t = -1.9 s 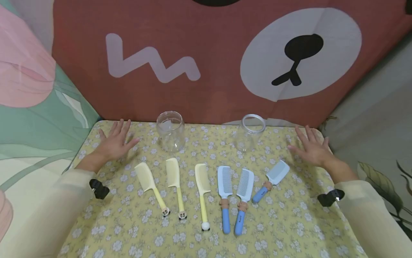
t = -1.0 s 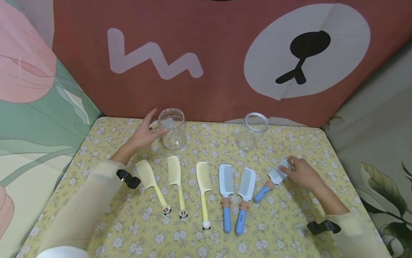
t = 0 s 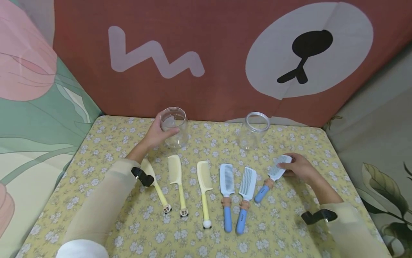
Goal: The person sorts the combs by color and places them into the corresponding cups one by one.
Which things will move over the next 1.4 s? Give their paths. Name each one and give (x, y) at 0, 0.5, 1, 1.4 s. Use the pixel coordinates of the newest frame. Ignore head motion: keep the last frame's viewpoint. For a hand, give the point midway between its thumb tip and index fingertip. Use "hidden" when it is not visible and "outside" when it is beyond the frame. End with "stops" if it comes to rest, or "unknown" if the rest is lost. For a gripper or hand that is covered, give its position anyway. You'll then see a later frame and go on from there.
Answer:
blue comb with bear handle: (273, 178) (276, 173) (284, 146) (270, 118)
right hand: (284, 160) (290, 149) (302, 120) (288, 89)

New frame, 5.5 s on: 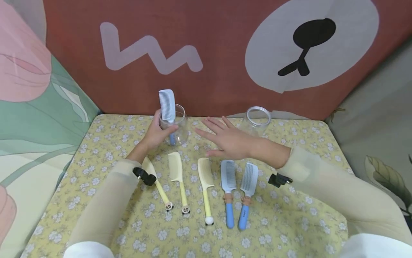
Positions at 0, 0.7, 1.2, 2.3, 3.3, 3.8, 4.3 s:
blue comb with bear handle: (247, 195) (247, 195) (248, 195) (252, 180) (253, 163) (253, 136) (239, 101)
right hand: (202, 142) (243, 166) (252, 173) (260, 158) (264, 134) (264, 103) (249, 63)

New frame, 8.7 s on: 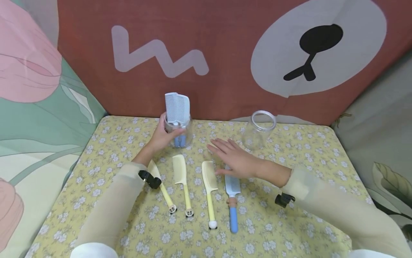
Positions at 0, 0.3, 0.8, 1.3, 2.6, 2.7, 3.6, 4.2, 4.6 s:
blue comb with bear handle: (232, 196) (232, 196) (233, 197) (235, 198) (241, 180) (241, 180) (243, 161) (244, 135) (235, 116)
right hand: (212, 159) (221, 169) (234, 174) (240, 178) (243, 154) (242, 152) (249, 130) (249, 103) (239, 82)

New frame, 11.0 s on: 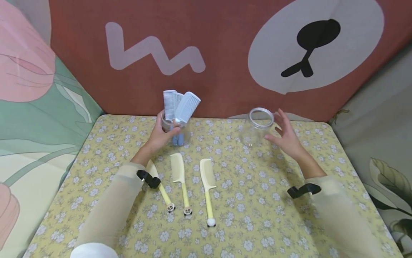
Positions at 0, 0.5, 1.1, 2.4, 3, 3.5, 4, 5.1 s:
yellow comb with panda handle: (160, 183) (160, 183) (160, 183) (160, 183) (160, 183) (158, 184) (152, 183) (165, 167)
left hand: (174, 117) (174, 117) (174, 117) (150, 144) (151, 166) (150, 170) (141, 164) (164, 144)
right hand: (274, 122) (265, 122) (258, 124) stops

